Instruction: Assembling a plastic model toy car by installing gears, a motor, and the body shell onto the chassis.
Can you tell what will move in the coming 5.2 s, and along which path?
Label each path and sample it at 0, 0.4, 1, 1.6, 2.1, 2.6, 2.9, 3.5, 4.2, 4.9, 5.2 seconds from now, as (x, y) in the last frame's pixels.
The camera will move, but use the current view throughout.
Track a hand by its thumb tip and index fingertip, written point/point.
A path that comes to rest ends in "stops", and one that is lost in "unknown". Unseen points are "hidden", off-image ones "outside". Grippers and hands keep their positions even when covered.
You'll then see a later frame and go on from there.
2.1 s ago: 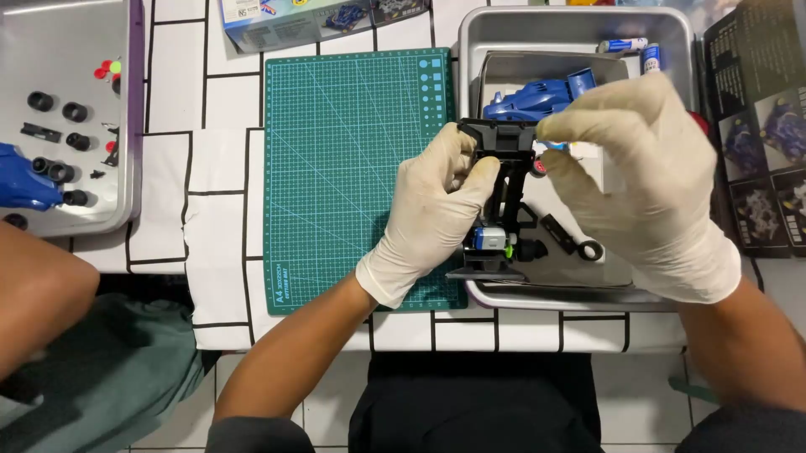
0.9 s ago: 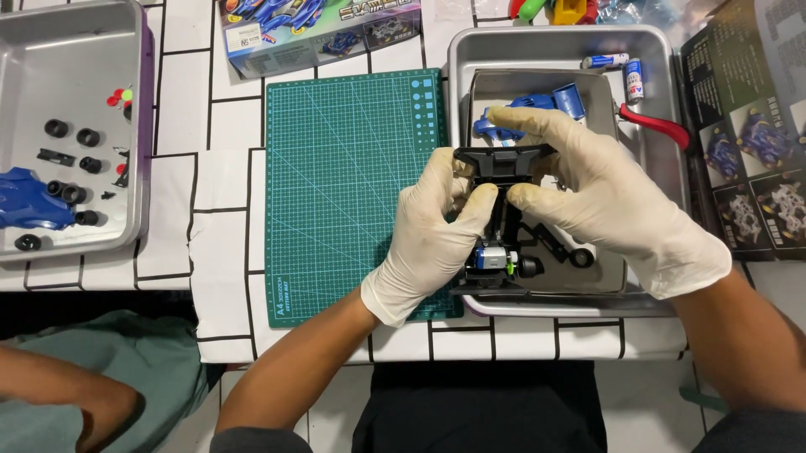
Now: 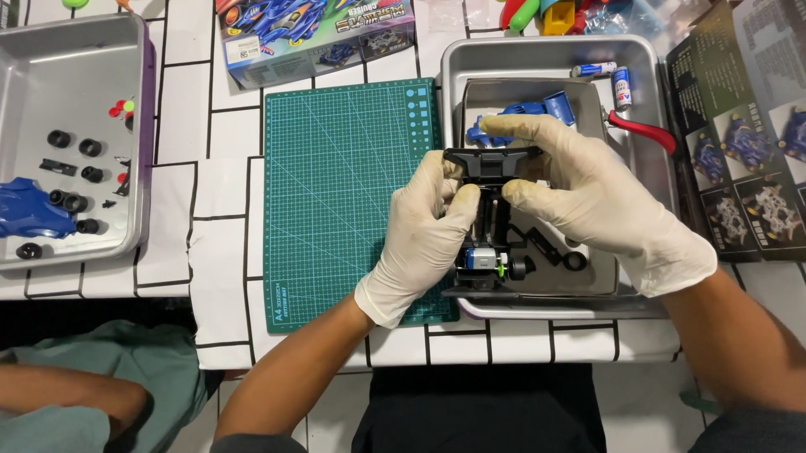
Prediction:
black toy car chassis with motor: (487, 221) (492, 222) (463, 196) (450, 189) (456, 187) (459, 189) (465, 187) (464, 193) (460, 204) (469, 198) (466, 201)
flat black plastic gear cover: (543, 244) (543, 244) (543, 244) (534, 237) (554, 214) (536, 205) (565, 175) (515, 156) (460, 146) (478, 153) (473, 156)
left hand: (468, 188)/(471, 186) (475, 190)/(461, 201) (445, 158)/(440, 168) (426, 149)/(419, 165) (434, 151)/(445, 131) (437, 154)/(449, 131) (445, 160)/(451, 134) (444, 174)/(447, 131) (457, 159)/(459, 137) (457, 175)/(462, 138) (458, 175)/(461, 139)
right hand: (502, 188)/(486, 124) (503, 192)/(487, 125) (550, 141)/(541, 85) (531, 251)/(541, 248) (560, 229)/(554, 207) (552, 207)/(551, 196) (575, 180)/(563, 156) (539, 162)/(509, 118) (451, 167)/(444, 95) (496, 156)/(492, 107) (474, 164)/(468, 124)

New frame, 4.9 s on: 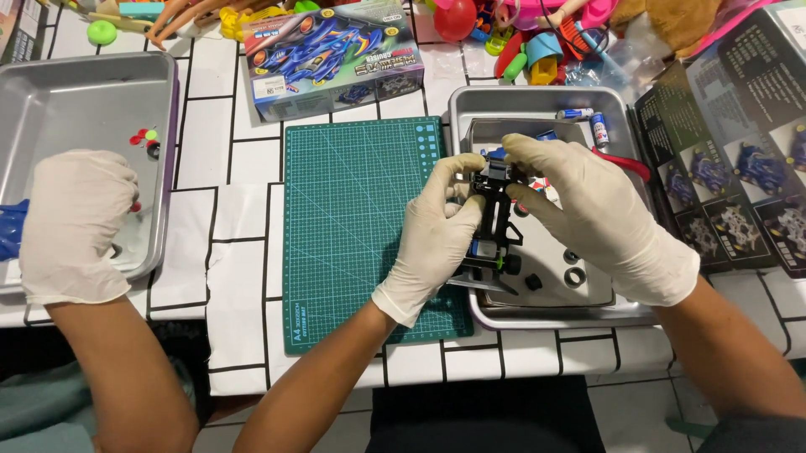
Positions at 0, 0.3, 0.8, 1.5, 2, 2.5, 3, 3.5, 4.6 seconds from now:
right hand: (514, 183)/(516, 140) (493, 190)/(494, 155) (496, 186)/(493, 157) (515, 188)/(509, 159) (526, 193)/(522, 166) (520, 194)/(508, 176) (517, 201)/(507, 183) (523, 190)/(512, 179) (524, 187)/(543, 121)

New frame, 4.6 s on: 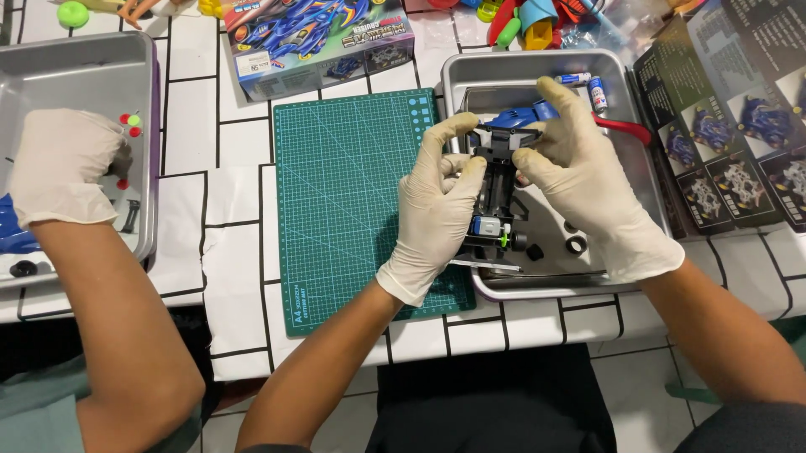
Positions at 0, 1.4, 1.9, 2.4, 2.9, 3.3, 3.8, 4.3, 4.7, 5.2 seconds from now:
black toy car chassis with motor: (494, 199) (499, 205) (497, 205) (490, 200) (494, 202) (496, 195) (495, 191) (497, 182) stops
flat black plastic gear cover: (497, 151) (504, 168) (503, 168) (488, 158) (490, 158) (493, 154) (493, 151) (498, 147) (492, 149) (492, 150)
left hand: (477, 163)/(475, 123) (492, 164)/(471, 197) (490, 163)/(478, 193) (483, 156)/(468, 185) (489, 161)/(482, 183) (499, 175)/(496, 172) (494, 178)/(505, 156) (492, 171)/(499, 142) (494, 176)/(502, 153) (498, 180)/(494, 148)
right hand: (519, 153)/(538, 82) (514, 161)/(517, 124) (512, 160)/(512, 125) (498, 181)/(502, 140) (512, 156)/(510, 146) (514, 146)/(522, 139) (515, 143)/(521, 132) (511, 153)/(529, 125) (511, 140)/(518, 127) (511, 129)/(519, 128)

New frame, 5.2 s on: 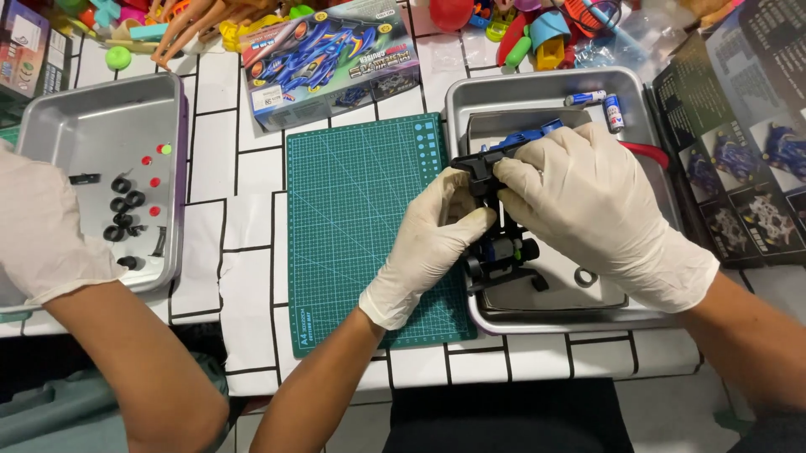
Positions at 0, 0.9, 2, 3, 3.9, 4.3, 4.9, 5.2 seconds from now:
black toy car chassis with motor: (495, 216) (502, 220) (472, 198) (474, 208) (475, 223) stops
flat black plastic gear cover: (486, 184) (498, 188) (465, 161) (474, 171) (474, 186) (475, 192) stops
colorful sticker sheet: (530, 195) (530, 195) (530, 181) (520, 178) stops
left hand: (493, 213)/(490, 180) (498, 212)/(499, 184) (461, 187)/(470, 158) (460, 190)/(456, 157) (476, 203)/(474, 193) (478, 207)/(479, 194) (485, 209)/(481, 193) (482, 210)/(477, 201)
right hand: (504, 164)/(511, 163) (513, 184)/(515, 164) (534, 193)/(534, 176) (551, 189)/(544, 179) (544, 180)/(549, 175) (535, 189)/(545, 169) stops

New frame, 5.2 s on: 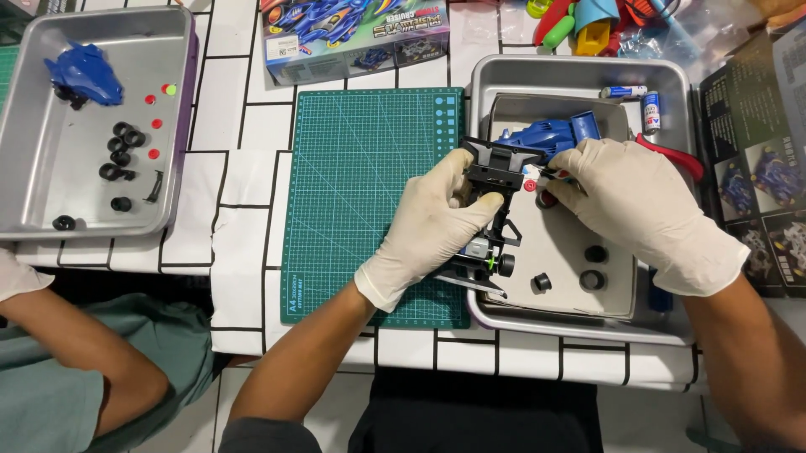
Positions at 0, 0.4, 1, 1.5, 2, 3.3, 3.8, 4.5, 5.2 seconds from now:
black toy car chassis with motor: (486, 215) (461, 179) (464, 178) (466, 179) (467, 180) (466, 184) (470, 189) (470, 190) (487, 201)
flat black plastic gear cover: (494, 179) (461, 136) (463, 137) (467, 137) (469, 140) (472, 144) (478, 149) (476, 149) (496, 167)
black rubber tire: (547, 198) (547, 198) (566, 176) (553, 242) (567, 270) stops
left hand: (496, 197)/(492, 187) (457, 160)/(464, 135) (456, 159)/(464, 132) (457, 158)/(462, 136) (458, 160)/(466, 141) (457, 159)/(465, 139) (459, 159)/(467, 132) (462, 156)/(483, 138) (480, 176)/(497, 152)
right hand: (549, 186)/(562, 164) (564, 167)/(564, 162) (573, 184)/(551, 152) (583, 159)/(576, 147) (568, 184)/(565, 167) (574, 184)/(591, 172) (586, 177)/(598, 172) (550, 164)/(538, 145) (565, 164)/(539, 156)

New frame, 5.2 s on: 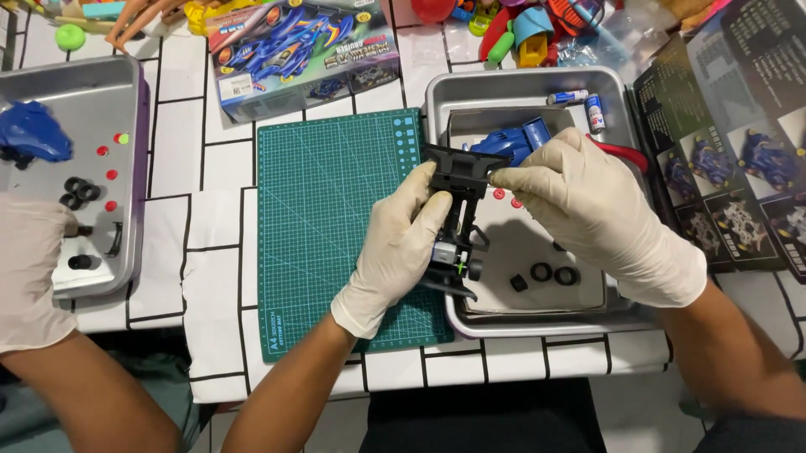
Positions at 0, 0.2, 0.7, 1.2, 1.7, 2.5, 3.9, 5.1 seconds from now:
black toy car chassis with motor: (455, 219) (463, 222) (472, 221) (480, 228) (481, 228) (480, 231) (479, 229) (469, 227)
flat black plastic gear cover: (458, 185) (466, 189) (470, 190) (480, 199) (483, 199) (485, 202) (479, 198) (473, 193)
thin metal axle: (491, 182) (503, 184) (511, 181) (521, 190) (524, 189) (527, 188) (512, 191) hidden
left hand: (445, 196)/(458, 171) (457, 203)/(452, 176) (459, 201)/(457, 212) (467, 212)/(472, 195) (468, 212)/(471, 194) (472, 217)/(478, 194) (464, 208)/(466, 192) (457, 204)/(443, 187)
right hand: (523, 174)/(497, 170) (520, 181)/(507, 167) (512, 187)/(515, 168) (515, 194)/(521, 186) (520, 198)/(523, 185) (529, 196)/(527, 193) (514, 199)/(515, 193) (511, 194)/(513, 184)

